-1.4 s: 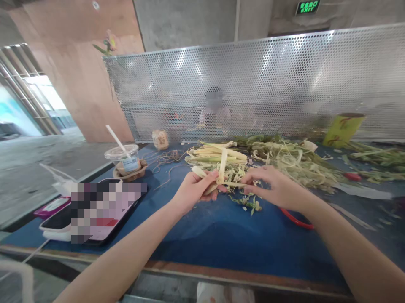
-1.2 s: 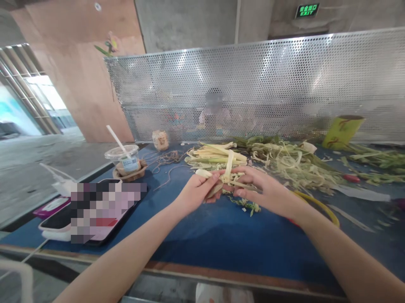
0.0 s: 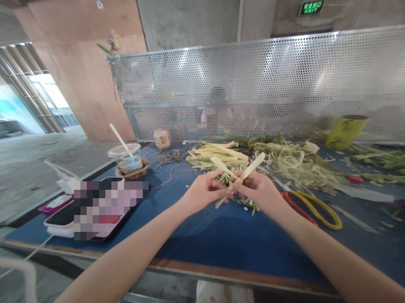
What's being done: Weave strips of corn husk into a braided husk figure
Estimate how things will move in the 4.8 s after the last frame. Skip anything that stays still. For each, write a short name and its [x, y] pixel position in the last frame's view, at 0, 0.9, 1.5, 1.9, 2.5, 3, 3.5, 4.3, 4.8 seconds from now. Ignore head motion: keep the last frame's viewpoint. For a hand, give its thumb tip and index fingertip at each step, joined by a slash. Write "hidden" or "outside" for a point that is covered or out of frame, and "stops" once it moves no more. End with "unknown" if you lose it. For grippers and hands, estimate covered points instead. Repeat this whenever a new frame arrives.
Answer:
pale corn husk braid: [235, 180] [231, 183] [236, 185] [224, 179] [223, 180] [230, 182] [231, 185] [232, 182] [235, 186]
left hand: [234, 191]/[231, 172] [241, 192]/[239, 187] [243, 191]/[238, 190] [233, 182]/[229, 183] [230, 180]/[227, 184] [226, 176]/[232, 187] [222, 177]/[225, 179] [236, 196]/[226, 200] [238, 201]/[230, 193]
right hand: [232, 184]/[232, 180] [231, 176]/[222, 171] [238, 174]/[232, 173] [228, 189]/[229, 175] [239, 188]/[244, 194] [229, 187]/[224, 177] [226, 186]/[229, 191] [229, 180]/[231, 184] [235, 173]/[230, 175]

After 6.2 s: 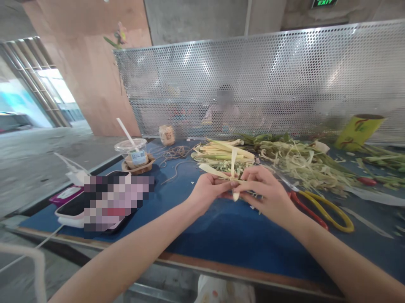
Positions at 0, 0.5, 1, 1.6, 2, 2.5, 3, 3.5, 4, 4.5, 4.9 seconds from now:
pale corn husk braid: [234, 180] [234, 176] [232, 179] [237, 181] [236, 179] [237, 183] [240, 192] [239, 192] [238, 188] [240, 190] [238, 185]
left hand: [239, 183]/[237, 178] [237, 181]/[234, 176] [234, 181]/[230, 178] [240, 186]/[238, 184] [238, 180]/[238, 188] [246, 192]/[246, 196] [247, 198]/[248, 210] [244, 197]/[245, 207] [238, 185]/[240, 198] [243, 203]/[244, 194] [242, 198]/[244, 192]
right hand: [241, 190]/[237, 192] [238, 178]/[248, 183] [244, 185]/[236, 180] [239, 183]/[242, 186] [239, 183]/[239, 180] [245, 187]/[239, 189] [245, 184]/[236, 181] [246, 187]/[239, 182] [250, 189]/[244, 190] [249, 192]/[244, 196] [245, 194]/[241, 193]

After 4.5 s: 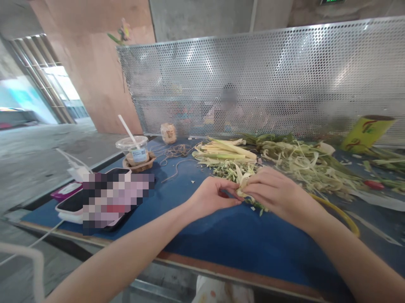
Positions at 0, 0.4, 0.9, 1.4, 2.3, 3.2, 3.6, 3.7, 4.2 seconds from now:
pale corn husk braid: [242, 190] [240, 186] [239, 183] [240, 182] [245, 182] [247, 188] [252, 192] [255, 185] [252, 179]
left hand: [244, 205]/[245, 195] [243, 199]/[245, 193] [245, 197]/[244, 194] [244, 199]/[245, 190] [243, 195]/[243, 183] [242, 196]/[232, 178] [244, 197]/[235, 180] [245, 196]/[237, 179] [243, 193]/[238, 199]
right hand: [251, 193]/[246, 197] [247, 195]/[242, 194] [245, 190]/[244, 193] [246, 189]/[243, 193] [247, 192]/[255, 165] [242, 197]/[235, 194] [241, 200]/[236, 194] [244, 194]/[240, 188] [242, 184]/[244, 177]

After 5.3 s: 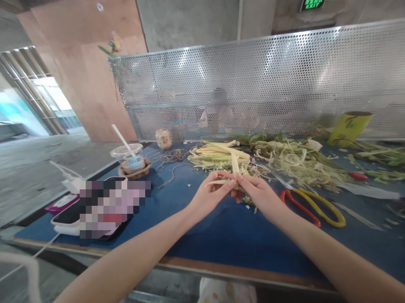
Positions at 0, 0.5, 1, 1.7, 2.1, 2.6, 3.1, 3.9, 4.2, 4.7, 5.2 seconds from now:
pale corn husk braid: [235, 180] [235, 179] [238, 184] [225, 180] [236, 185] [236, 188] [238, 181] [238, 185] [234, 184] [234, 184] [238, 186]
left hand: [235, 180]/[233, 181] [232, 178]/[234, 182] [243, 186]/[238, 194] [234, 183]/[228, 187] [236, 186]/[235, 194] [238, 191]/[224, 181] [242, 198]/[232, 187] [223, 178]/[227, 190] [219, 167]/[227, 184] [240, 190]/[238, 189] [241, 189]/[241, 192]
right hand: [235, 175]/[221, 180] [236, 175]/[228, 176] [240, 168]/[230, 168] [244, 193]/[248, 204] [234, 193]/[228, 185] [235, 193]/[233, 191] [237, 181]/[236, 186] [234, 186]/[241, 194] [235, 181]/[238, 194] [235, 183]/[234, 181] [242, 176]/[243, 180]

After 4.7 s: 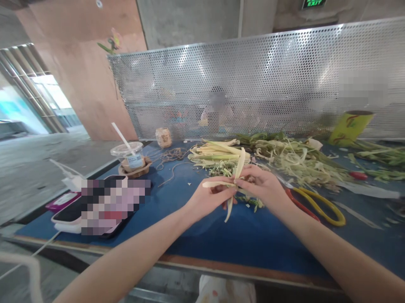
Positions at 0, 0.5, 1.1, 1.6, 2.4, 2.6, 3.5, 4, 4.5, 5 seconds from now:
pale corn husk braid: [234, 183] [239, 185] [230, 184] [234, 183] [238, 184] [238, 179] [234, 178] [234, 178] [227, 178] [226, 179]
left hand: [240, 188]/[238, 188] [241, 187]/[241, 191] [238, 186]/[236, 190] [235, 187]/[232, 170] [240, 194]/[221, 166] [241, 195]/[226, 170] [233, 177]/[236, 170] [236, 178]/[235, 191] [229, 179]/[230, 177] [231, 182]/[231, 179]
right hand: [235, 181]/[234, 180] [242, 174]/[243, 179] [246, 193]/[254, 205] [244, 187]/[237, 180] [236, 185]/[234, 187] [235, 181]/[234, 186] [236, 178]/[236, 187] [236, 177]/[238, 178] [245, 175]/[244, 164] [235, 185]/[230, 187]

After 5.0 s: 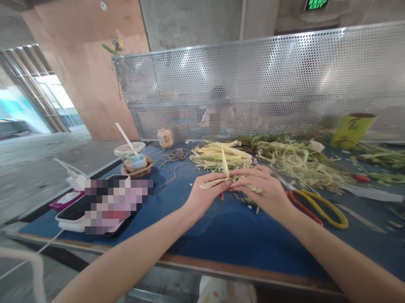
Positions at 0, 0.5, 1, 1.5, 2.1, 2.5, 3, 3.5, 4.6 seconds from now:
pale corn husk braid: [228, 179] [231, 179] [230, 180] [232, 185] [237, 183] [237, 184] [233, 189] [234, 190] [239, 193]
left hand: [234, 183]/[233, 180] [236, 183]/[234, 175] [236, 184]/[232, 180] [236, 189]/[236, 188] [243, 189]/[243, 191] [239, 188]/[238, 197] [237, 183]/[239, 190] [245, 193]/[244, 202] [246, 203]/[248, 201]
right hand: [238, 186]/[233, 188] [237, 181]/[239, 179] [242, 181]/[239, 180] [243, 189]/[235, 190] [239, 182]/[247, 184] [238, 181]/[242, 184] [243, 187]/[234, 187] [241, 188]/[232, 182] [251, 197]/[240, 199]

